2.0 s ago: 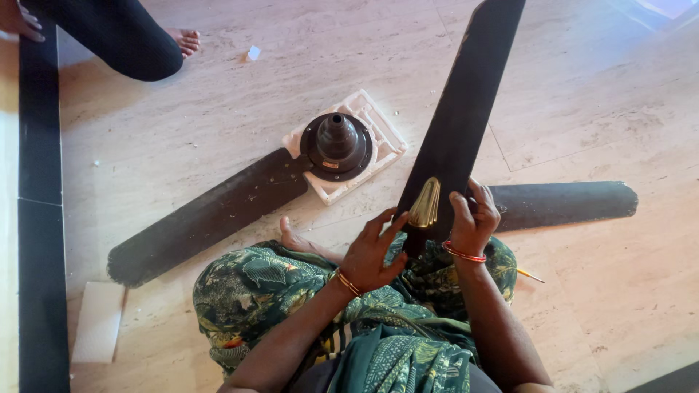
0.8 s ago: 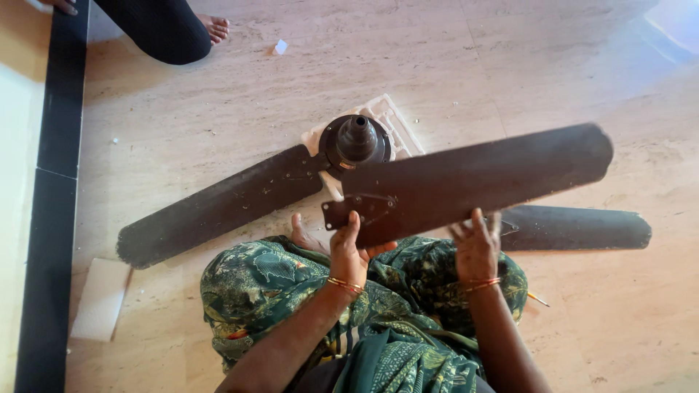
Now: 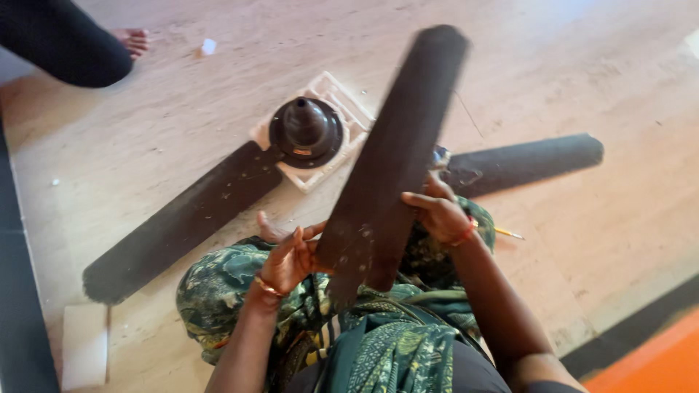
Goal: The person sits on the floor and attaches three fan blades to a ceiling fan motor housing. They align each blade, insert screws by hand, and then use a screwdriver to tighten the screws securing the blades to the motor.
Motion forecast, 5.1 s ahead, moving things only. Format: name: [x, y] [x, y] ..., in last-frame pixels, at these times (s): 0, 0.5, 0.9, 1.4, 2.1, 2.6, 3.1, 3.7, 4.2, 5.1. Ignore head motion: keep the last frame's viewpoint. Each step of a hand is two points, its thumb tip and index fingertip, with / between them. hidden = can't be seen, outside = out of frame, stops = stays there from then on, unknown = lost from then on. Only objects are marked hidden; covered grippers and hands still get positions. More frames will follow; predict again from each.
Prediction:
dark brown fan blade with gold ornament: [395, 164] [303, 175] [214, 145] [220, 156] [197, 175] [164, 135] [161, 104] [216, 55] [247, 46] [243, 45]
small metal screw: hidden hidden [391, 184] hidden hidden hidden hidden [378, 176] [383, 167] [348, 123]
left hand: [297, 231]/[330, 227] [271, 251]/[268, 250] [208, 267]/[205, 252] [222, 276]/[222, 270] [221, 273]/[210, 253] [167, 201]/[170, 200] [160, 138]/[170, 137] [225, 85]/[221, 91] [256, 80]/[256, 85] [258, 86]/[258, 88]
right hand: [406, 196]/[402, 168] [489, 174]/[495, 159] [405, 255]/[411, 222] [371, 217]/[371, 189] [388, 192]/[381, 171] [392, 207]/[385, 191] [414, 193]/[412, 181] [379, 183]/[378, 173] [383, 175]/[384, 164] [348, 129]/[348, 121]

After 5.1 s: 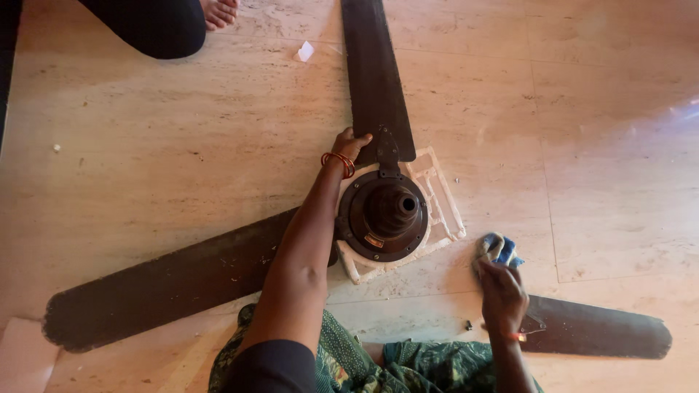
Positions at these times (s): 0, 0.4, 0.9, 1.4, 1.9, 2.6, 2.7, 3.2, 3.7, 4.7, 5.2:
small metal screw: [482, 262] [442, 189] [409, 178] [401, 179] [397, 178] [396, 177] [395, 178] hidden hidden hidden hidden
left hand: [370, 134]/[363, 131] [371, 126]/[361, 122] [370, 128]/[350, 124] [374, 136]/[357, 126] [373, 137]/[357, 128] [372, 136]/[355, 130] [372, 136]/[354, 127] [369, 137]/[354, 126] [368, 139]/[354, 127] [371, 139]/[357, 126] [370, 138]/[359, 125]
right hand: [481, 271]/[484, 261] [445, 196]/[446, 188] [412, 181]/[416, 172] [405, 182]/[410, 171] [403, 180]/[402, 172] [401, 183]/[399, 178] [401, 182]/[399, 178] [399, 184]/[394, 179] [398, 182]/[403, 176] stops

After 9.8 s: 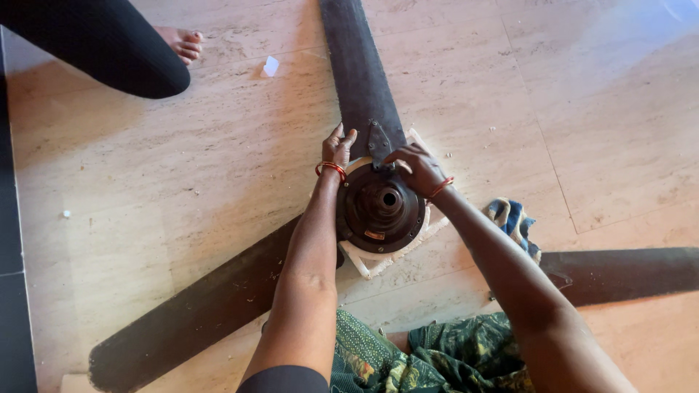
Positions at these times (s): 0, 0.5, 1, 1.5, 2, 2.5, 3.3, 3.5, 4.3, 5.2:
dark brown fan blade with gold ornament: [357, 72] [361, 91] [362, 88] [368, 79] [365, 77] [367, 79] [369, 80] [368, 78] [370, 79] [378, 74]
small metal screw: [490, 296] [490, 296] [497, 283] [482, 252] [389, 168] [381, 172] [383, 172] [382, 171] [382, 171] [387, 163]
left hand: [355, 131]/[341, 121] [352, 135]/[338, 126] [357, 137]/[344, 128] [362, 146]/[349, 125] [361, 145]/[348, 124] [363, 146]/[349, 125] [363, 147]/[348, 128] [363, 146]/[348, 127] [365, 147]/[349, 127] [367, 144]/[354, 125]
right hand: [396, 167]/[389, 160] [518, 289]/[529, 285] [494, 299]/[498, 292] [480, 254]/[483, 253] [393, 172]/[392, 166] [385, 173]/[383, 168] [384, 174]/[385, 167] [384, 171]/[385, 166] [384, 170]/[383, 167] [393, 162]/[388, 154]

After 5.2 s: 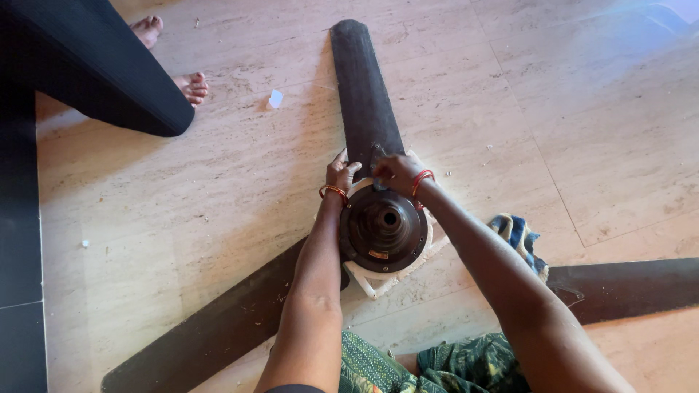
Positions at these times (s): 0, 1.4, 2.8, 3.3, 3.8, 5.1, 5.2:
dark brown fan blade with gold ornament: [365, 98] [365, 104] [367, 99] [366, 99] [367, 101] [369, 85] [369, 83]
right hand: [383, 180]/[378, 173] [389, 192]/[387, 187] [378, 188]/[373, 183] [376, 187]/[375, 184] [377, 190]/[371, 187] [376, 190]/[378, 185] [376, 189]/[377, 185]

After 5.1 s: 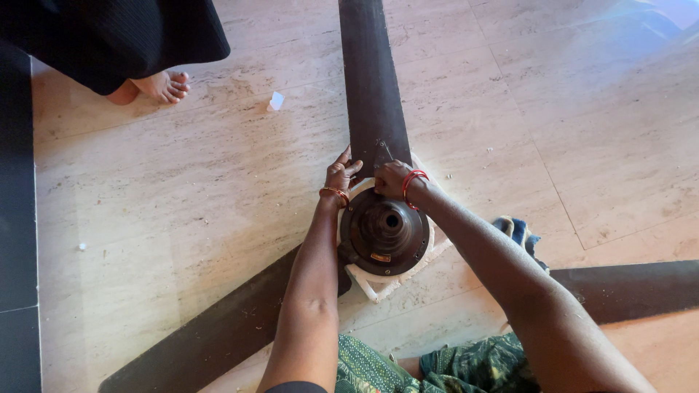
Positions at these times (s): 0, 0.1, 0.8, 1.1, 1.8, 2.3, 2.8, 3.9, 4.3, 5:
right hand: [378, 191]/[380, 186] [378, 189]/[380, 185] [379, 191]/[376, 186] [379, 190]/[376, 185] [380, 189]/[385, 187] [380, 192]/[379, 187] [382, 194]/[382, 187] [382, 191]/[382, 187] [382, 192]/[380, 186] [397, 186]/[401, 183]

